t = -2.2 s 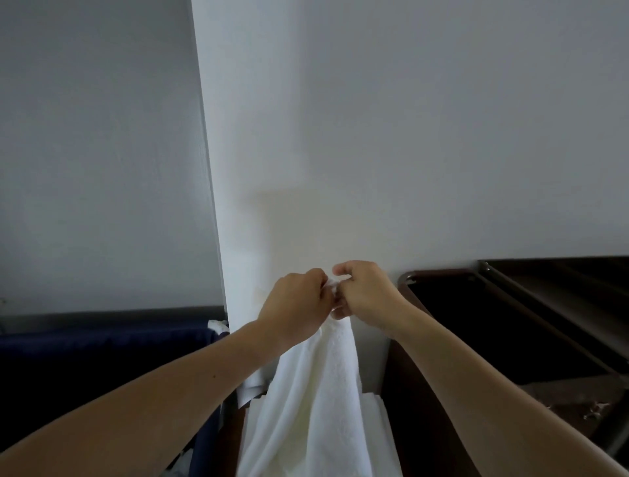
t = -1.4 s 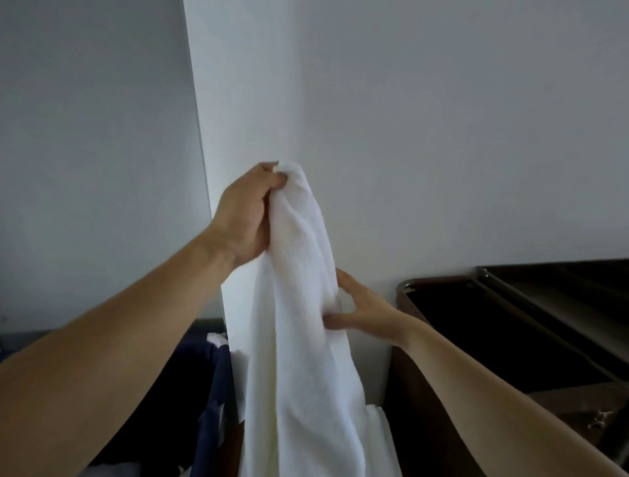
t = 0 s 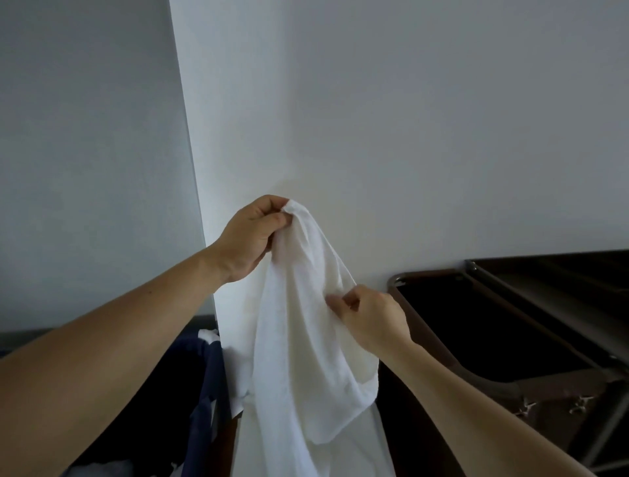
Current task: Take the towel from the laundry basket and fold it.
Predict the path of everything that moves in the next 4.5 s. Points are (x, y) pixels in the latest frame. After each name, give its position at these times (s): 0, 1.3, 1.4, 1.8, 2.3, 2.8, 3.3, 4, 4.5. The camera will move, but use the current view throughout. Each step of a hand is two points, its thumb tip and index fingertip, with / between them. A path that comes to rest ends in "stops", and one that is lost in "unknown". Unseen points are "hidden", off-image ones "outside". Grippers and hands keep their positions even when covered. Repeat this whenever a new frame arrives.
white towel: (305, 349) (300, 346) (296, 346) (297, 352) (291, 344) (282, 286) (296, 263) (282, 287) (290, 279)
left hand: (286, 217)/(297, 210) (261, 215)/(272, 208) (256, 214)/(267, 207) (253, 218)/(262, 210) (233, 209)/(239, 201) (163, 153)/(168, 151) (161, 128)/(160, 134) (177, 127)/(169, 144) (156, 107)/(154, 119)
right hand: (332, 294)/(344, 310) (369, 334)/(368, 328) (366, 342)/(368, 339) (375, 340)/(385, 339) (382, 336)/(378, 338) (374, 161)/(400, 173) (400, 79)/(414, 90) (407, 137)/(414, 157) (402, 108)/(421, 92)

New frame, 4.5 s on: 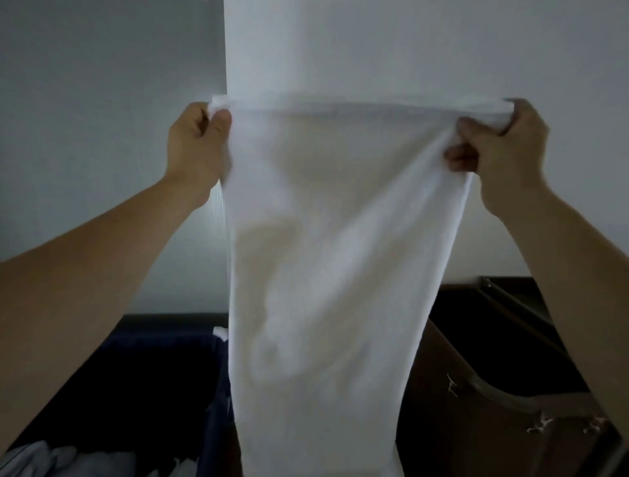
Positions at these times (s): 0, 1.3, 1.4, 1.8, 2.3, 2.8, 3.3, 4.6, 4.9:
white towel: (332, 280) (348, 237) (348, 248) (335, 434) outside outside outside stops
left hand: (223, 115)/(222, 125) (244, 118)/(242, 124) (239, 133)/(235, 139) (176, 338)/(175, 343) outside (249, 422)/(250, 429) (260, 409)/(259, 416) outside outside
right hand: (451, 130)/(471, 118) (449, 143)/(462, 141) (454, 159)/(468, 157) (477, 362)/(488, 356) outside (384, 436)/(388, 438) (380, 423)/(380, 425) outside outside

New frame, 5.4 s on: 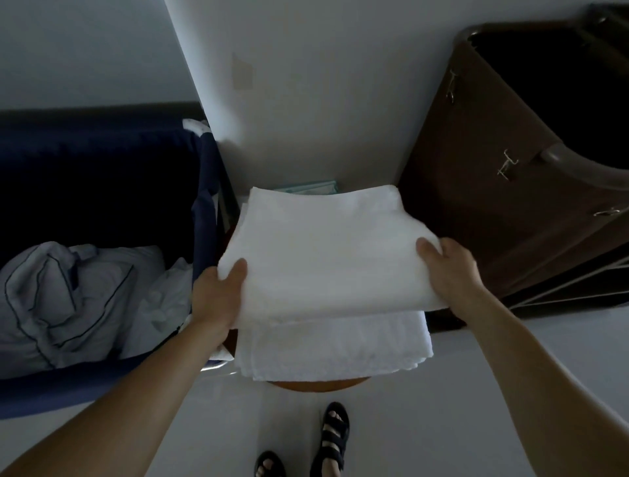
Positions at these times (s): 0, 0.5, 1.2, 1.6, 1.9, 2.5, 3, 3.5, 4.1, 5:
white towel: (159, 310) (159, 310) (159, 310) (159, 310) (159, 310) (159, 310) (159, 310) (159, 310) (103, 278) (128, 98)
left hand: (241, 261)/(237, 272) (246, 294)/(237, 308) (299, 298)/(279, 265) (298, 296)/(279, 265) (249, 241)/(228, 214) (29, 245)/(7, 222) (95, 281)/(100, 269) (128, 292)/(131, 282) (88, 292)/(103, 255) (100, 40)/(93, 25)
right hand: (421, 239)/(424, 249) (415, 273)/(420, 288) (368, 288)/(381, 257) (365, 286)/(379, 257) (317, 244)/(329, 216) (106, 242)/(121, 210) (152, 356)/(138, 303) (179, 352)/(182, 323) (114, 271)/(120, 276) outside

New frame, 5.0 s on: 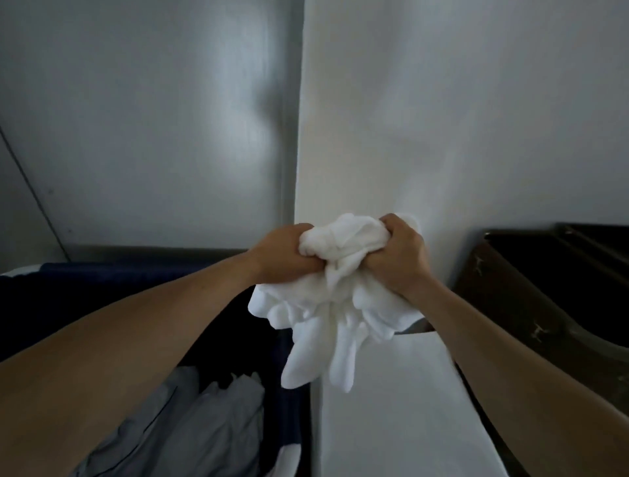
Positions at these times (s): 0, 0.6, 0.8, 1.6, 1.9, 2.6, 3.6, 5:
white towel: (336, 290) (405, 401) (407, 400) (435, 360) (413, 390) (423, 390) (473, 313) (500, 246)
left hand: (324, 260)/(317, 250) (376, 394)/(371, 349) (375, 387)/(368, 353) (395, 343)/(391, 303) (377, 364)/(367, 342) (418, 342)/(406, 317) (488, 113)/(473, 138) (529, 15)/(528, 45)
right hand: (363, 250)/(370, 234) (427, 427)/(426, 392) (429, 384)/(434, 369) (452, 306)/(450, 290) (435, 391)/(418, 375) (457, 336)/(462, 343) (472, 265)/(470, 265) (526, 139)/(499, 159)

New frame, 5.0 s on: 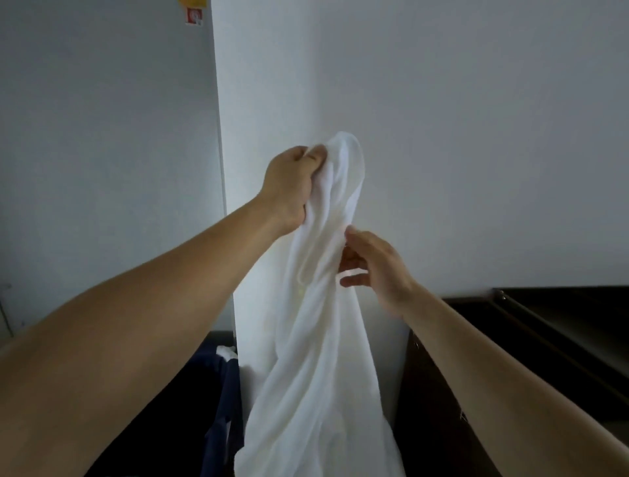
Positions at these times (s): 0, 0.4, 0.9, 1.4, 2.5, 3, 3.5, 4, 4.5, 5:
white towel: (316, 329) (325, 328) (345, 340) (315, 359) (329, 370) (325, 330) (327, 400) (303, 381) (309, 378) (328, 400)
left hand: (322, 149)/(320, 170) (300, 151)/(286, 172) (271, 189)/(253, 205) (239, 226)/(231, 241) (300, 227)/(293, 242) (268, 156)/(278, 166) (333, 311)/(323, 318) (307, 254)/(301, 268) (290, 243)/(280, 259) (339, 314)/(330, 321)
right hand: (343, 234)/(338, 249) (342, 298)/(343, 301) (324, 271)/(325, 262) (381, 310)/(389, 312) (378, 327)/(380, 335) (407, 251)/(396, 253) (339, 292)/(332, 290) (362, 314)/(350, 323) (384, 360)/(382, 369) (338, 299)/(329, 297)

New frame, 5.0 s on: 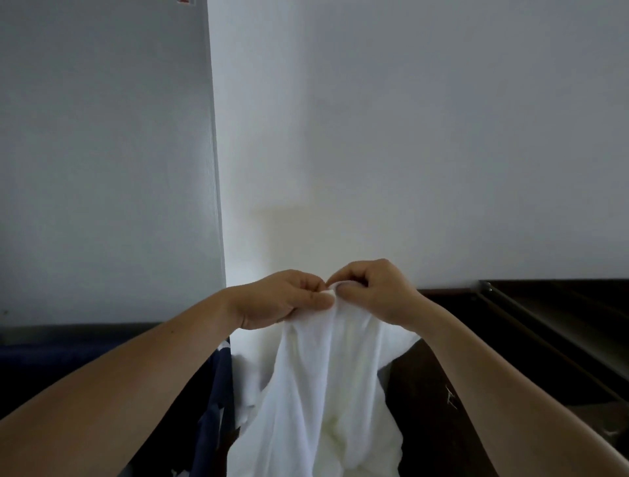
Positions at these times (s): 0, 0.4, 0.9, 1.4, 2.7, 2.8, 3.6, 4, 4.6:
white towel: (324, 384) (314, 337) (310, 405) (305, 404) (275, 347) (278, 325) (282, 347) (283, 350) (266, 357)
left hand: (336, 301)/(327, 308) (274, 190)/(270, 201) (322, 286)/(311, 306) (309, 298)/(311, 319) (224, 230)/(216, 233) (216, 205)/(216, 203) (268, 212)/(279, 222) (274, 211)/(281, 223) (263, 209)/(271, 214)
right hand: (335, 286)/(327, 284) (386, 312)/(390, 305) (347, 311)/(351, 310) (322, 305)/(326, 310) (277, 295)/(270, 283) (285, 234)/(284, 218) (279, 307)/(286, 301) (309, 255)/(294, 270) (286, 297)/(287, 298)

